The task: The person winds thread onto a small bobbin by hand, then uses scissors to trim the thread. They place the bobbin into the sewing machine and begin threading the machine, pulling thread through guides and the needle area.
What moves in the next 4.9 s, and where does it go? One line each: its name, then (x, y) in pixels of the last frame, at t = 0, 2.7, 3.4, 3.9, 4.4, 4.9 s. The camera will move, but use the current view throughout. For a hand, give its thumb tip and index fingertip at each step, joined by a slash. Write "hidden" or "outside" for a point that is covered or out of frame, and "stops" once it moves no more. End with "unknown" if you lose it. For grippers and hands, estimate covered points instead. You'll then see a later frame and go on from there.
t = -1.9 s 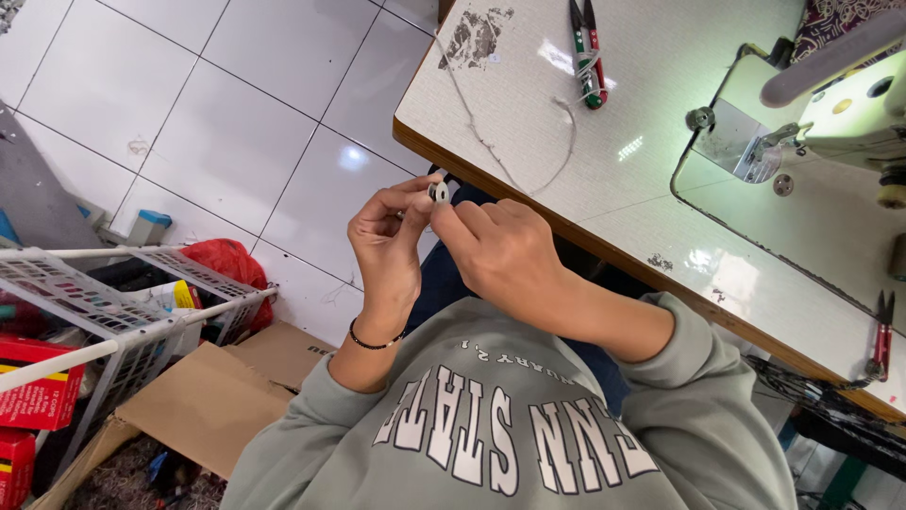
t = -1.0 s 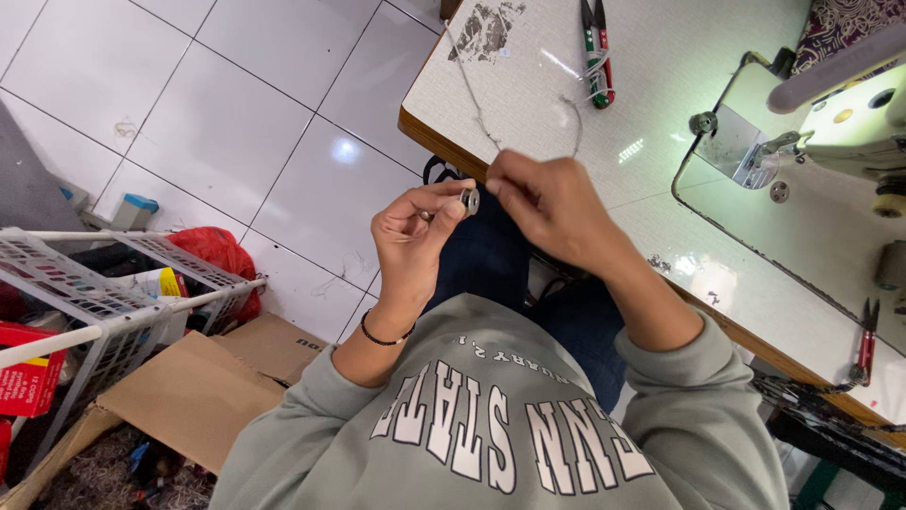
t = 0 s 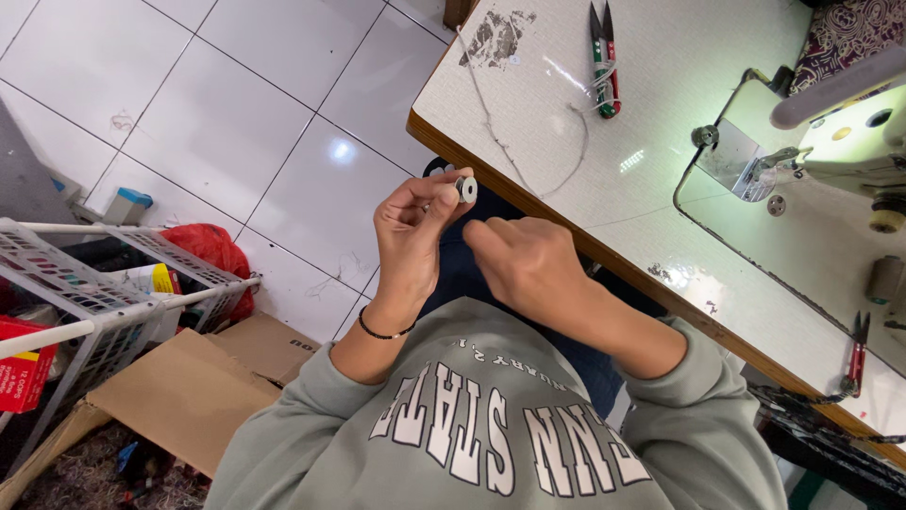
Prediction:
small metal bobbin with dark thread: (466, 188) hidden (338, 153) (415, 149) (446, 185) (402, 148)
left hand: (450, 192)/(455, 193) outside (314, 161)/(314, 162) (403, 166)/(397, 160) (435, 196)/(430, 190) (389, 157)/(394, 155)
right hand: (475, 240)/(475, 235) (440, 240)/(456, 180) (400, 167)/(402, 197) (432, 182)/(369, 150) (442, 122)/(452, 145) (424, 202)/(435, 205)

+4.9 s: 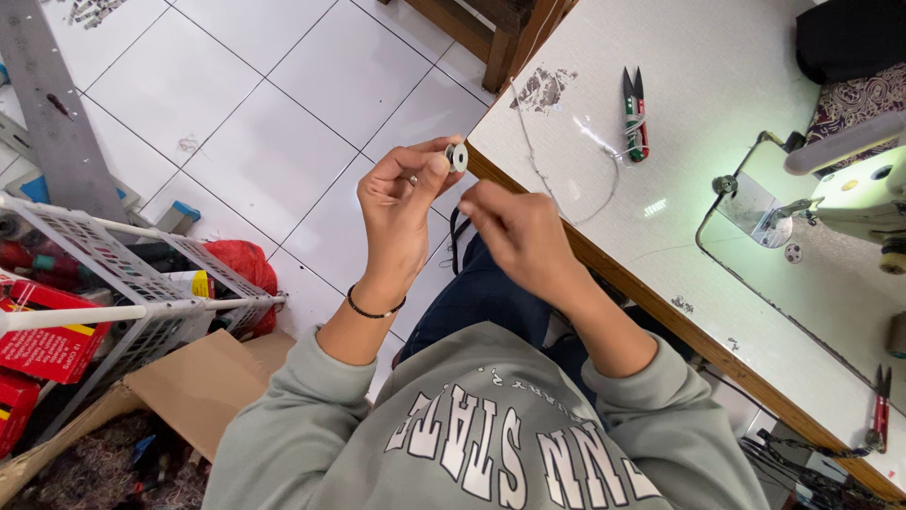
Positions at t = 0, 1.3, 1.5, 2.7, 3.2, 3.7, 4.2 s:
small metal bobbin with dark thread: (456, 157) (469, 187) (484, 188) (504, 200) (519, 211) (532, 216) (534, 219)
left hand: (444, 163)/(448, 163) (451, 191)/(458, 194) (470, 189)/(473, 188) (490, 198)/(496, 198) (502, 210)/(507, 210) (518, 215)/(520, 217) (520, 219)/(520, 221)
right hand: (469, 207)/(478, 212) (493, 175)/(506, 193) (486, 163)/(499, 171) (507, 173)/(516, 178) (533, 178)/(541, 185) (550, 182)/(562, 193) (562, 199)/(565, 201)

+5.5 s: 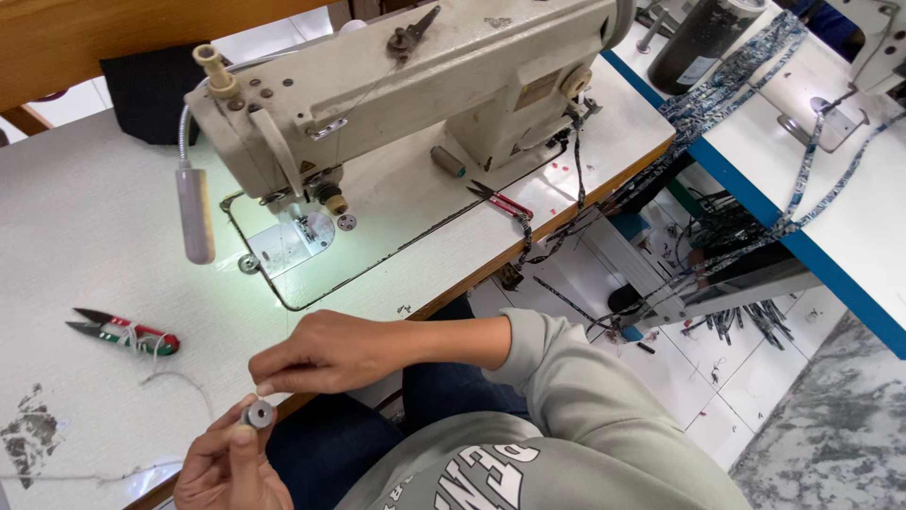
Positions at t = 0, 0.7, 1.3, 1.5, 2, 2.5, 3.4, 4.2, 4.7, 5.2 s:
small metal bobbin with dark thread: (259, 414) (267, 369) (315, 308) (329, 307) (301, 305) (304, 299) (334, 306) (313, 304) (319, 303) (328, 309)
left hand: (242, 422)/(247, 431) (250, 382)/(254, 385) (300, 313)/(304, 317) (319, 316)/(321, 317) (288, 312)/(296, 313) (292, 309)/(298, 311) (326, 314)/(326, 315) (306, 314)/(309, 314) (318, 314)/(319, 313) (320, 319)/(322, 318)
right hand: (268, 394)/(280, 391) (330, 384)/(329, 378) (342, 340)/(351, 333) (333, 287)/(342, 291) (321, 304)/(331, 304) (323, 320)/(322, 315) (331, 278)/(339, 279) (328, 337)/(323, 329) (325, 313)/(314, 304) (327, 283)/(329, 280)

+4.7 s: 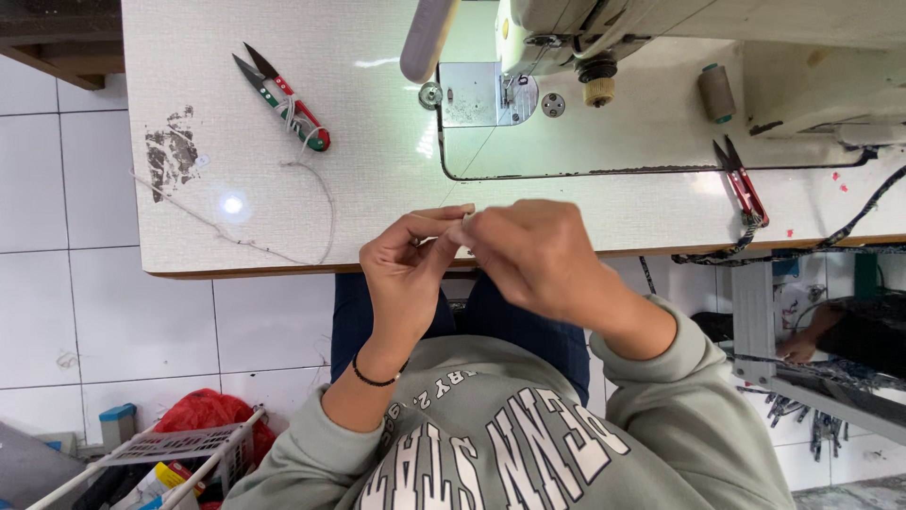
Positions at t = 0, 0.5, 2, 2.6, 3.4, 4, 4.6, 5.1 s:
small metal bobbin with dark thread: (467, 220) (475, 233) (439, 224) (438, 209) (443, 227) (456, 204) (446, 206) (411, 254)
left hand: (461, 231)/(461, 229) (462, 240)/(462, 238) (425, 226)/(426, 229) (422, 204)/(427, 212) (427, 225)/(429, 230) (436, 206)/(442, 215) (429, 207)/(436, 207) (396, 255)/(393, 253)
right hand: (474, 243)/(470, 228) (490, 207)/(494, 204) (467, 236)/(470, 231) (464, 264)/(480, 264) (483, 285)/(488, 278) (476, 264)/(481, 259) (462, 267)/(462, 259) (441, 238)/(447, 228)

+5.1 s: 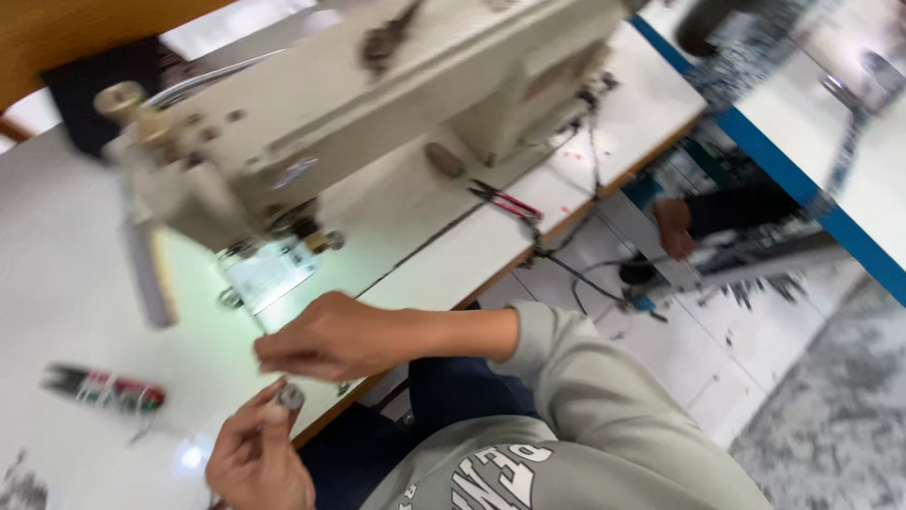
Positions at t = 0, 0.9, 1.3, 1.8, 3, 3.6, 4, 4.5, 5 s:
small metal bobbin with dark thread: (290, 397) (259, 432) (263, 436) (269, 441) (249, 339) (265, 331) (269, 330) (274, 328) (298, 332)
left hand: (274, 407)/(273, 407) (555, 387)/(557, 379) (566, 387)/(564, 378) (274, 415)/(272, 412) (236, 351)/(245, 348) (252, 341)/(262, 339) (275, 333)/(274, 332) (251, 338)/(266, 341) (282, 341)/(289, 341)
right hand: (273, 376)/(273, 365) (268, 399)/(262, 387) (281, 459)/(273, 431) (235, 438)/(241, 424) (271, 327)/(277, 320) (287, 319)/(286, 314) (268, 326)/(265, 325) (295, 329)/(296, 320) (306, 340)/(308, 316)

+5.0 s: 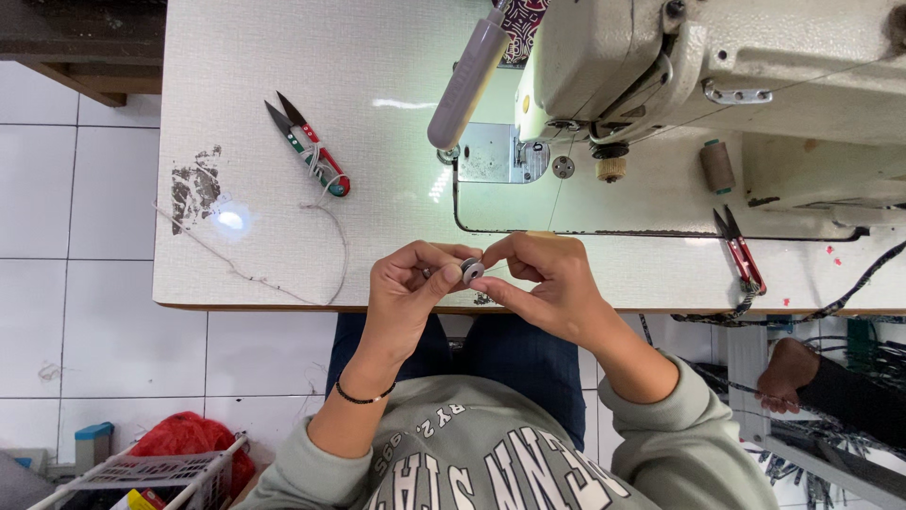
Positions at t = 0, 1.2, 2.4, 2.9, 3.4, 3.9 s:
small metal bobbin with dark thread: (471, 271) (352, 283) (342, 279) (340, 277) (342, 272) (342, 270)
green and red thread snips: (311, 149) (311, 149) (436, 297) (406, 279) (401, 275) (405, 256)
left hand: (455, 269)/(456, 271) (357, 288)/(348, 274) (346, 289)/(339, 272) (346, 284)/(336, 268) (347, 279)/(337, 261) (347, 277)/(337, 260)
right hand: (478, 286)/(490, 264) (511, 238)/(506, 229) (457, 284)/(445, 294) (418, 273)/(424, 302) (409, 277)/(423, 298) (412, 259)/(428, 281)

